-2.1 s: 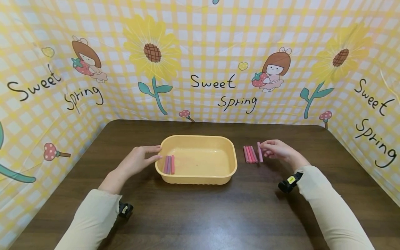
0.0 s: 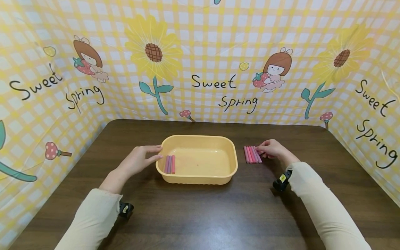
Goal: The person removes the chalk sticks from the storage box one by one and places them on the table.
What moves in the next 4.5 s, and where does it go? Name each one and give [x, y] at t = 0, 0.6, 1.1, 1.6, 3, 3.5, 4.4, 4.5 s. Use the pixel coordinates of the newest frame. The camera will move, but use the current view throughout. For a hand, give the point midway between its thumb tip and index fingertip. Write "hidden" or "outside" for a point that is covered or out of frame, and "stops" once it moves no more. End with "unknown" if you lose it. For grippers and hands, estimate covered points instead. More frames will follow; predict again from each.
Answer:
right hand: [249, 150] [248, 144] [232, 137] [212, 136] [180, 147] [174, 154] [171, 157] [171, 158]

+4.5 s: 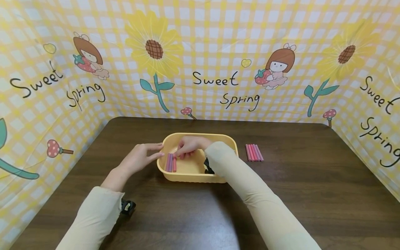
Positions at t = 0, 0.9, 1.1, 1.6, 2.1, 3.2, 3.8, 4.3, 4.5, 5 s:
pink chalk stick: [175, 163] [175, 164] [177, 163] [183, 161] [183, 159] [197, 147] [205, 146] [211, 146] [216, 147] [227, 148]
right hand: [172, 156] [170, 157] [171, 157] [174, 156] [175, 152] [188, 141] [197, 139] [203, 140] [208, 140] [218, 141]

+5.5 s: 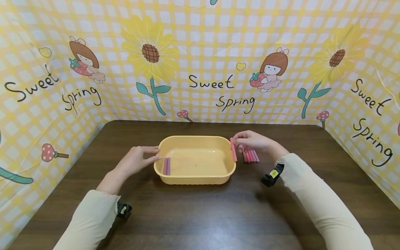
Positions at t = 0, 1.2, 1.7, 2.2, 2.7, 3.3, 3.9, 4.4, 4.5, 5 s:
pink chalk stick: [234, 150] [261, 152] [262, 151] [259, 153] stops
right hand: [225, 143] [252, 145] [253, 146] [250, 147] [249, 148] [250, 147] [240, 138] [227, 135] [224, 135] [211, 134]

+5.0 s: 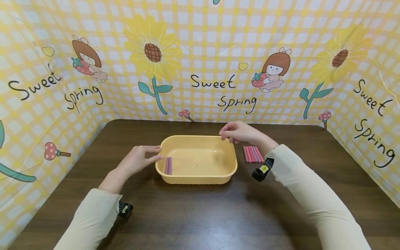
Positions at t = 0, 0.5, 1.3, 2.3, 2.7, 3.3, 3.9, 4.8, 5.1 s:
right hand: [213, 134] [200, 133] [184, 138] [170, 151] [168, 156] [166, 157] [166, 160] stops

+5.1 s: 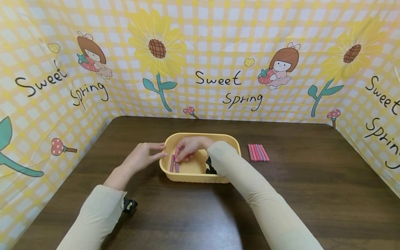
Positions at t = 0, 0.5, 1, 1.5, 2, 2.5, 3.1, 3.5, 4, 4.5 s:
purple chalk stick: [177, 163] [178, 163] [185, 159] [194, 150] [206, 144] [218, 141] [237, 137] [252, 138] [267, 140] [272, 146]
right hand: [171, 160] [172, 157] [177, 147] [187, 137] [200, 132] [213, 129] [231, 126] [246, 126] [259, 129] [261, 135]

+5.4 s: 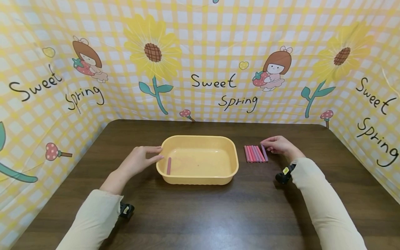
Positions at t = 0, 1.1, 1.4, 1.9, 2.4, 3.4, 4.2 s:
right hand: [252, 144] [245, 136] [235, 132] [216, 130] [199, 131] [179, 142] [170, 151]

